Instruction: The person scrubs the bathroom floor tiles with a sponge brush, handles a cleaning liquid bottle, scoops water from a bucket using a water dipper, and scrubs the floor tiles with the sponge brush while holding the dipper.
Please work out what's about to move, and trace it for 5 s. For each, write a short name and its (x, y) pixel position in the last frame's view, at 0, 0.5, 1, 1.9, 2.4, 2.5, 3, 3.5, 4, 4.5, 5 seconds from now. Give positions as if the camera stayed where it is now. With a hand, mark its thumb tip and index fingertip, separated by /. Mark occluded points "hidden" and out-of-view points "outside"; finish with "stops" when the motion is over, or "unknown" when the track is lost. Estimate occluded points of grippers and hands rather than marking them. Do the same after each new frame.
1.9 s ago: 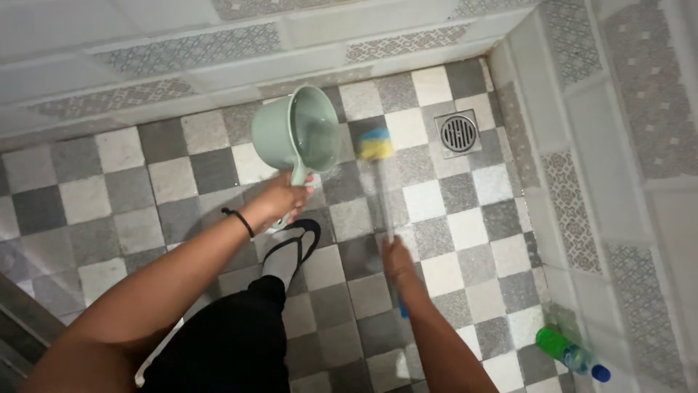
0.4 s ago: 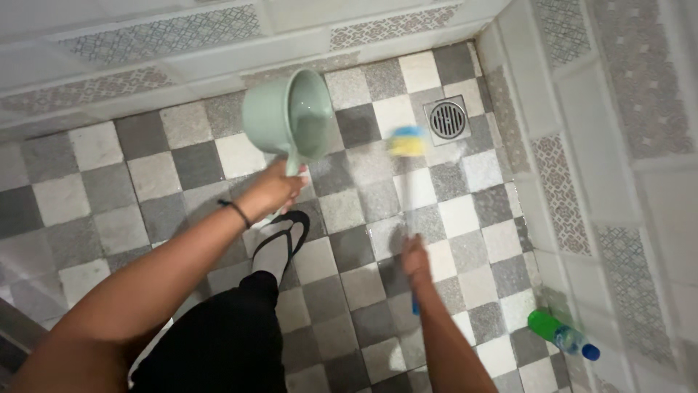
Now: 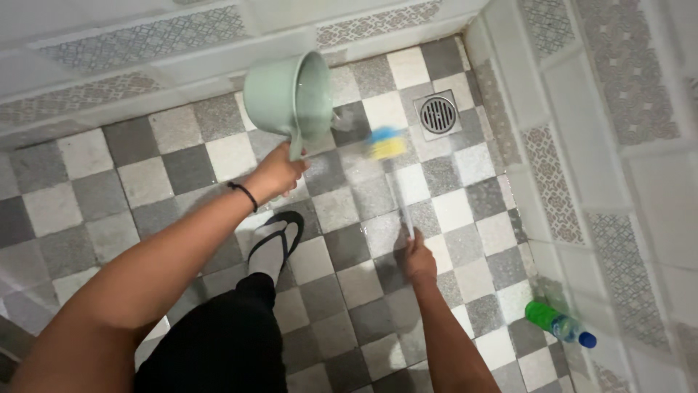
pale green water dipper: (288, 100) (283, 119) (248, 116) (263, 113) (276, 117) (278, 117) (280, 122) (271, 126) (262, 127) (250, 126) (243, 127)
long-handled blue and yellow sponge brush: (401, 202) (441, 189) (429, 143) (392, 118) (433, 170) (468, 202) (451, 159) (374, 177) (376, 195) (366, 184) (365, 167)
left hand: (307, 164)/(303, 154) (277, 170)/(288, 166) (250, 175)/(259, 167) (256, 175)/(266, 168) (269, 178)/(277, 170) (271, 179)/(279, 171) (274, 185)/(281, 177) (271, 189)/(278, 179) (265, 187)/(272, 178) (256, 187)/(264, 178) (249, 192)/(257, 182)
right hand: (406, 240)/(409, 228) (429, 214)/(428, 214) (415, 170)/(419, 174) (400, 156)/(405, 151) (427, 205)/(431, 204) (443, 230)/(439, 231) (436, 188)/(430, 194) (389, 214)/(390, 214) (394, 221)/(395, 225) (374, 223)/(373, 214) (366, 202)/(364, 195)

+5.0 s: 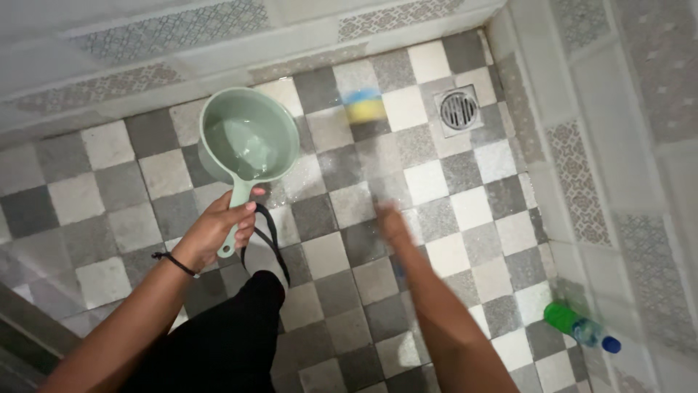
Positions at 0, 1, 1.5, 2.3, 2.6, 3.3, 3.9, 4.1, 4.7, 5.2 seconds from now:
pale green water dipper: (249, 140) (270, 139) (277, 140) (286, 145) (289, 145) (307, 147) (354, 75) (369, 61) (398, 70) (388, 57)
long-handled blue and yellow sponge brush: (378, 172) (434, 164) (451, 187) (357, 264) (439, 222) (373, 237) (435, 250) (443, 278) (426, 193) (408, 162)
left hand: (254, 207)/(263, 195) (268, 204)/(276, 194) (272, 203)/(280, 192) (281, 200)/(289, 192) (284, 201)/(290, 194) (296, 199)/(302, 193) (342, 129)/(344, 128) (368, 115)/(359, 122) (386, 114)/(382, 115) (369, 107)/(370, 106)
right hand: (378, 209)/(376, 201) (416, 195)/(418, 198) (434, 215)/(434, 223) (392, 281)/(399, 275) (429, 255)/(436, 256) (379, 272)/(390, 269) (427, 287)/(421, 291) (429, 301)/(433, 295) (403, 224)/(411, 222) (389, 198)/(390, 193)

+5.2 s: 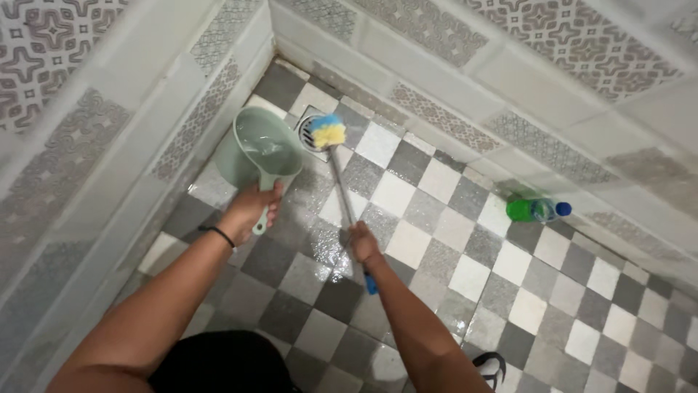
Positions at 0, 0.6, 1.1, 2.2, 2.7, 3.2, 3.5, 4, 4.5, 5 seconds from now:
pale green water dipper: (262, 150) (266, 132) (255, 128) (240, 138) (243, 140) (252, 143) (250, 140) (255, 143) (255, 149) (258, 152)
long-handled blue and yellow sponge brush: (346, 196) (314, 249) (306, 281) (296, 221) (361, 229) (346, 191) (354, 199) (389, 239) (405, 247) (416, 231)
left hand: (280, 194)/(279, 192) (282, 190)/(282, 181) (270, 178)/(271, 174) (252, 191)/(255, 184) (254, 190)/(258, 187) (259, 193)/(261, 188) (261, 194)/(264, 187) (262, 195)/(265, 189) (260, 202)/(264, 195) (260, 203)/(265, 197)
right hand: (356, 235)/(354, 230) (344, 264)/(348, 256) (334, 279)/(337, 267) (324, 232)/(333, 225) (385, 254)/(393, 249) (359, 215)/(363, 220) (358, 224)/(365, 223) (387, 269)/(386, 273) (398, 274)/(402, 264) (409, 255)/(409, 267)

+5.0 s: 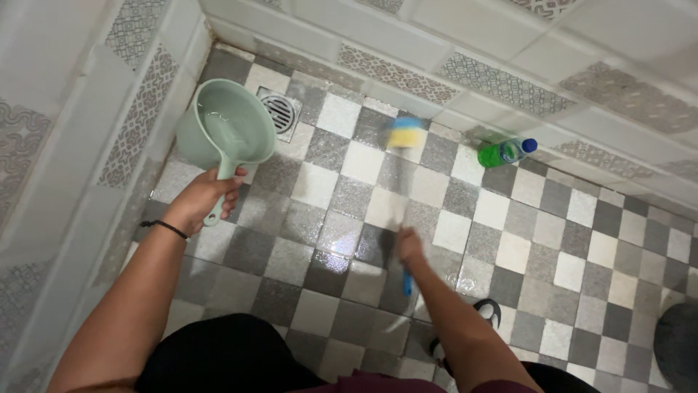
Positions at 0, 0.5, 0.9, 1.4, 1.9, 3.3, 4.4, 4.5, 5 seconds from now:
pale green water dipper: (229, 128) (244, 129) (270, 125) (329, 145) (435, 232) (213, 183) (123, 210) (127, 208) (160, 218)
long-handled blue and yellow sponge brush: (405, 199) (425, 191) (347, 226) (452, 246) (582, 279) (347, 195) (284, 188) (311, 150) (283, 143)
left hand: (239, 181)/(244, 175) (258, 185)/(260, 181) (277, 186)/(271, 167) (315, 193)/(320, 191) (425, 254)/(418, 259) (222, 218)/(238, 225) (135, 261)/(158, 262) (139, 259)/(163, 261) (161, 268)/(183, 275)
right hand: (399, 223)/(401, 234) (419, 216)/(422, 223) (370, 253)/(378, 251) (485, 268)/(494, 257) (609, 315)/(592, 305) (384, 209)/(377, 196) (313, 211)/(318, 207) (324, 181)/(332, 175) (301, 166)/(307, 171)

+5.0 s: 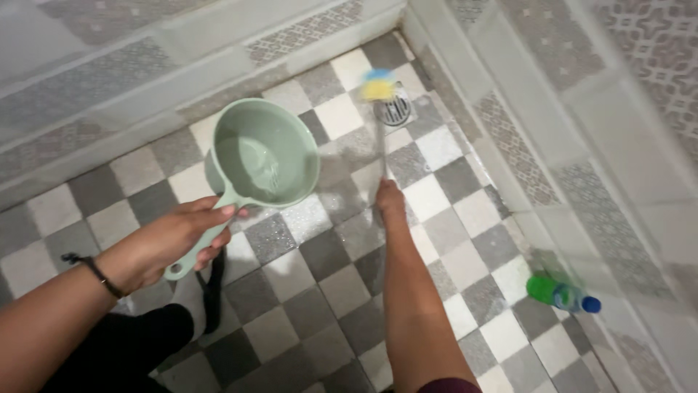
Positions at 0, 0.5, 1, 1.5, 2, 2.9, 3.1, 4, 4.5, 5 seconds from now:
pale green water dipper: (263, 157) (259, 154) (277, 152) (278, 143) (284, 135) (319, 122) (333, 102) (368, 71) (327, 69) (321, 69)
long-handled blue and yellow sponge brush: (382, 147) (442, 191) (470, 231) (482, 245) (466, 194) (341, 260) (444, 225) (278, 265) (391, 277) (388, 197)
left hand: (237, 204)/(246, 221) (239, 196)/(245, 210) (253, 196)/(259, 208) (252, 189)/(258, 201) (260, 183)/(270, 192) (295, 172)/(302, 183) (308, 155)/(315, 167) (336, 124)/(349, 134) (304, 119)/(317, 131) (296, 122)/(309, 133)
right hand: (383, 177)/(385, 185) (437, 227)/(443, 231) (468, 266)/(476, 263) (492, 280)/(499, 281) (465, 225)/(468, 233) (381, 276)/(380, 264) (461, 263)/(466, 260) (302, 281)/(308, 267) (388, 314)/(397, 315) (381, 226)/(380, 232)

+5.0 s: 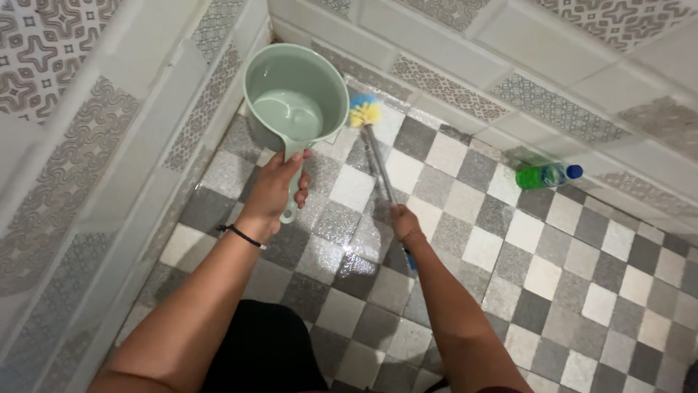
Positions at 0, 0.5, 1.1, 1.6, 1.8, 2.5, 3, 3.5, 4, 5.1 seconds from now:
pale green water dipper: (296, 100) (297, 93) (288, 100) (268, 77) (257, 79) (256, 83) (259, 91) (267, 88) (268, 85) (279, 87)
long-handled blue and yellow sponge brush: (384, 177) (379, 188) (396, 201) (319, 285) (345, 183) (317, 212) (319, 186) (330, 181) (392, 176) (343, 237)
left hand: (300, 153)/(311, 156) (301, 148)/(313, 151) (288, 144)/(298, 150) (272, 136)/(286, 139) (264, 137)/(277, 139) (264, 141)/(277, 143) (267, 147)/(278, 149) (272, 143)/(284, 148) (272, 142)/(285, 147) (280, 142)/(291, 147)
right hand: (392, 204)/(394, 210) (379, 223)/(377, 233) (384, 232)/(376, 240) (332, 284)/(341, 279) (353, 214)/(367, 217) (334, 227)/(341, 215) (329, 202)/(343, 197) (362, 196)/(369, 196) (388, 201)/(392, 208) (363, 243)/(370, 228)

